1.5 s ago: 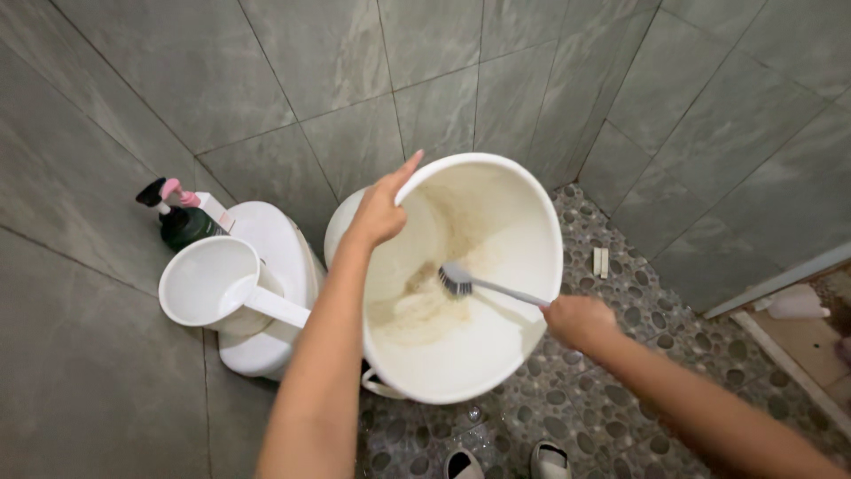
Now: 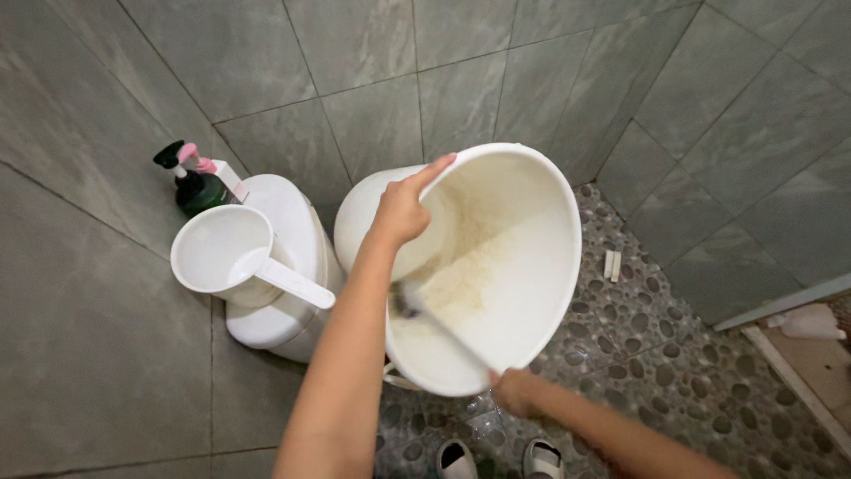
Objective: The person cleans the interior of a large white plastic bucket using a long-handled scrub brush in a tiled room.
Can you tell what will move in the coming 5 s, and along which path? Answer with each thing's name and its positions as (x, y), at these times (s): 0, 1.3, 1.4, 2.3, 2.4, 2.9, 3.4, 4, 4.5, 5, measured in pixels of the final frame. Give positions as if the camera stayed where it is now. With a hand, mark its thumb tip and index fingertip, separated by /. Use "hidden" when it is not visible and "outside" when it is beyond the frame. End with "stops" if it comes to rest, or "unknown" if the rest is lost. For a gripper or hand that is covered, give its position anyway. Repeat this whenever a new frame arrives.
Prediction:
gray long-handled scrub brush: (452, 338) (454, 347) (456, 330) (473, 352) (520, 335) (541, 316) (541, 305) (502, 325) (481, 327) (474, 328)
left hand: (414, 208)/(453, 155) (427, 203)/(463, 151) (422, 203)/(457, 150) (429, 199)/(463, 147) (428, 199)/(461, 147) (428, 195)/(460, 141) (433, 196)/(465, 145) (426, 198)/(458, 147) stops
right hand: (487, 369)/(507, 389) (492, 371)/(506, 385) (506, 383)/(519, 388) (541, 406)/(555, 431) (581, 392)/(588, 397) (596, 384)/(601, 390) (580, 368)/(591, 382) (546, 382)/(544, 379) (525, 361)/(535, 373) (496, 358)/(517, 380)

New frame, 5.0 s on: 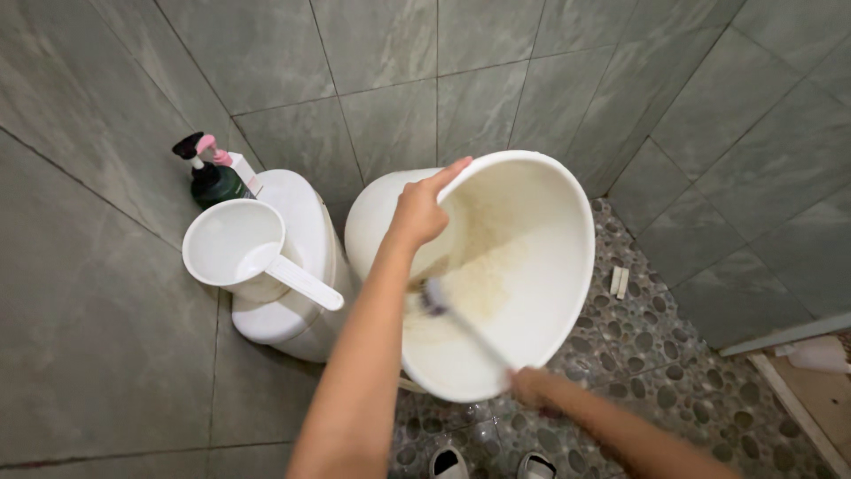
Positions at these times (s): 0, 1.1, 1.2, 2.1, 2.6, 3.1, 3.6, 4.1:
large white plastic bucket: (481, 273) (485, 265) (487, 266) (484, 263) (481, 252) (482, 249) (485, 251) (479, 247)
gray long-handled scrub brush: (477, 338) (457, 330) (470, 322) (506, 283) (486, 289) (461, 306) (444, 314) (454, 314)
left hand: (437, 207)/(469, 158) (436, 201)/(468, 151) (436, 201)/(471, 152) (462, 169)/(467, 152) (456, 163)/(461, 145) (468, 159)/(474, 143) stops
right hand: (499, 371)/(519, 394) (493, 362)/(485, 347) (510, 350)/(500, 339) (529, 321)/(528, 309) (505, 316)/(514, 336) (495, 320)/(491, 318) (469, 328)/(471, 337) (488, 331)/(484, 334)

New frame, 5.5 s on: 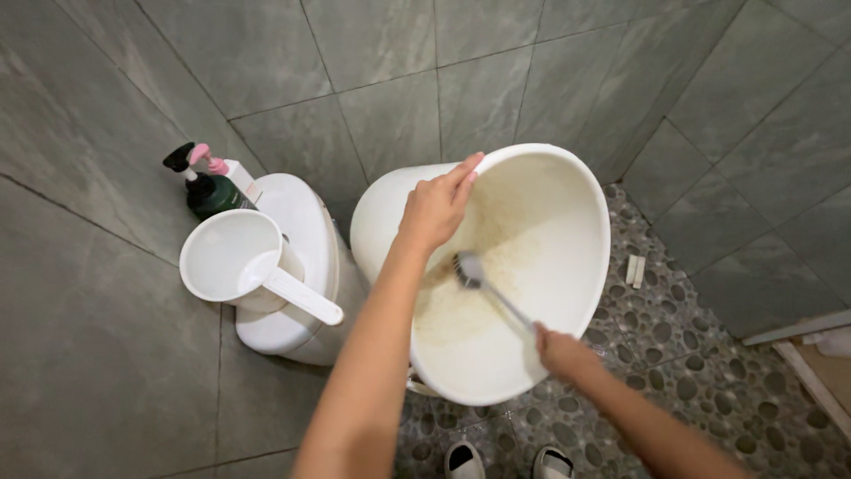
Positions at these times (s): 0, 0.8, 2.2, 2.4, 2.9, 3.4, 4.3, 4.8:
large white plastic bucket: (493, 270) (495, 273) (491, 265) (490, 268) (496, 278) (499, 274) (500, 261) (502, 250)
gray long-handled scrub brush: (511, 307) (521, 308) (486, 344) (480, 354) (522, 346) (539, 338) (478, 339) (506, 326)
left hand: (474, 176)/(480, 156) (474, 177)/(481, 156) (466, 172)/(472, 152) (464, 176)/(471, 157) (490, 180)/(497, 164) (489, 177)/(495, 158) (490, 162)/(495, 145) (499, 147)/(498, 130)
right hand: (528, 338)/(525, 327) (538, 342)/(535, 346) (533, 375)/(528, 383) (538, 391)/(526, 400) (565, 377)/(563, 380) (571, 384)/(565, 372) (530, 377)/(521, 374) (542, 357)/(539, 364)

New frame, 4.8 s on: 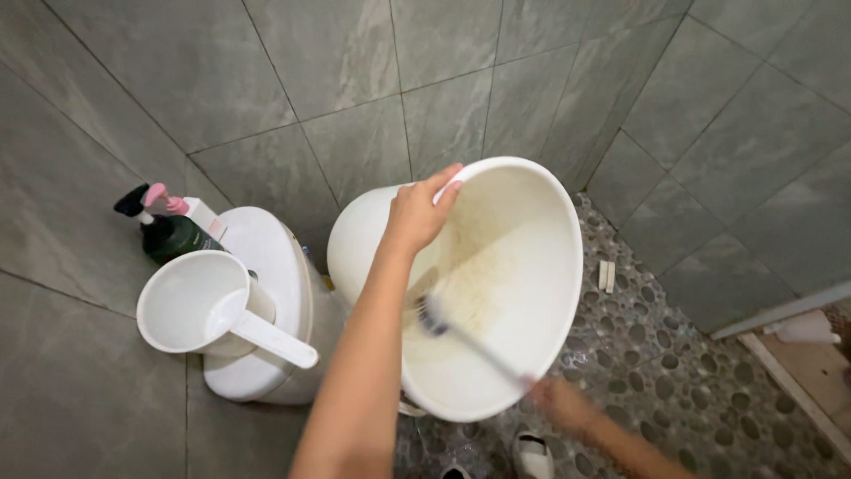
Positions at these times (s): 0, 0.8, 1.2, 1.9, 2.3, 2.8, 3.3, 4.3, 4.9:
large white plastic bucket: (471, 285) (480, 247) (482, 253) (460, 279) (458, 285) (463, 289) (475, 284) (486, 279) (487, 269)
gray long-handled scrub brush: (484, 354) (442, 328) (434, 326) (429, 338) (480, 326) (469, 358) (453, 364) (530, 333) (527, 345)
left hand: (458, 183)/(457, 166) (454, 226)/(432, 162) (409, 246)/(412, 183) (380, 248)/(406, 186) (403, 239)/(423, 186) (412, 242)/(438, 187) (412, 238)/(439, 183) (436, 230)/(461, 172) (432, 217)/(454, 161)
right hand: (522, 384)/(520, 390) (472, 380)/(443, 326) (435, 377)/(432, 324) (466, 351)/(466, 352) (511, 355)/(501, 335) (510, 394)/(515, 392) (497, 381)/(517, 398) (588, 378)/(587, 363) (570, 391)/(589, 398)

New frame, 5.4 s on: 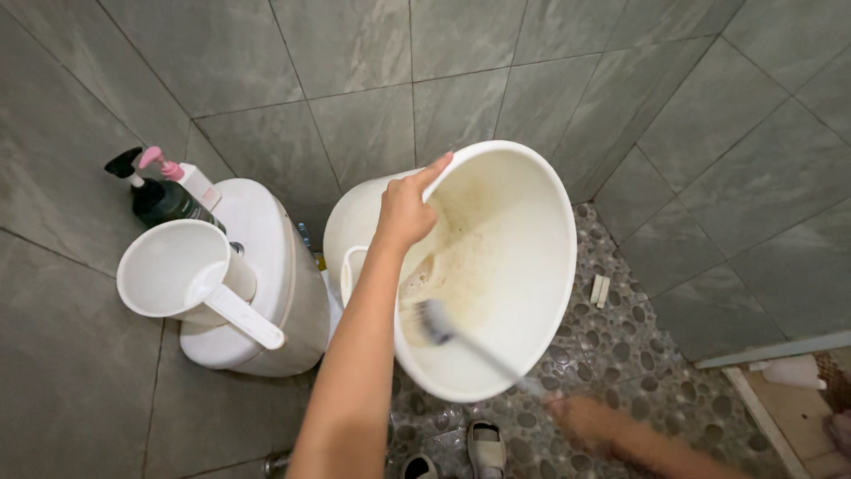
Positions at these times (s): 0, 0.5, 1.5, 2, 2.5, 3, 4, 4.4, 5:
large white plastic bucket: (464, 267) (469, 268) (469, 271) (468, 273) (470, 272) (476, 273) (471, 283) (471, 285) (463, 277)
gray long-handled scrub brush: (492, 359) (463, 355) (457, 343) (457, 335) (469, 342) (475, 348) (458, 349) (503, 320) (482, 301)
left hand: (419, 206)/(452, 153) (413, 205)/(443, 151) (409, 211)/(437, 158) (409, 217)/(442, 161) (411, 213)/(440, 157) (416, 214)/(447, 161) (418, 223)/(447, 169) (417, 223)/(445, 170) (407, 220)/(430, 164)
right hand: (549, 403)/(570, 427) (512, 388)/(508, 372) (499, 371)/(511, 386) (504, 386)/(492, 349) (519, 372)/(521, 365) (533, 389)/(531, 387) (502, 377)/(524, 395) (533, 351)/(533, 343) (515, 310)/(485, 312)

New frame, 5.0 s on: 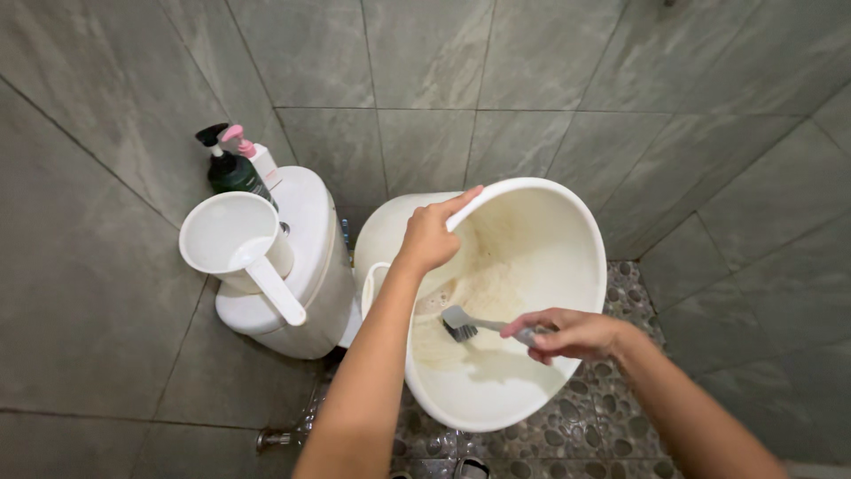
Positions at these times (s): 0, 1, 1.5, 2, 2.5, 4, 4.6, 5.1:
large white plastic bucket: (489, 299) (477, 251) (491, 252) (491, 247) (493, 241) (470, 196) (486, 208) (489, 212)
gray long-handled scrub brush: (503, 327) (457, 238) (466, 257) (504, 264) (547, 244) (497, 230) (486, 239) (486, 240)
left hand: (448, 233)/(480, 186) (406, 202)/(425, 148) (415, 213)/(439, 157) (431, 207)/(458, 149) (439, 197)/(463, 140) (444, 146)/(464, 102) (477, 156)/(505, 116) (477, 158)/(507, 120)
right hand: (534, 342)/(504, 339) (459, 222)/(460, 198) (456, 241)/(461, 251) (511, 243)/(518, 257) (573, 204)/(567, 234) (518, 196)/(517, 227) (484, 225)/(493, 243) (487, 232)/(498, 246)

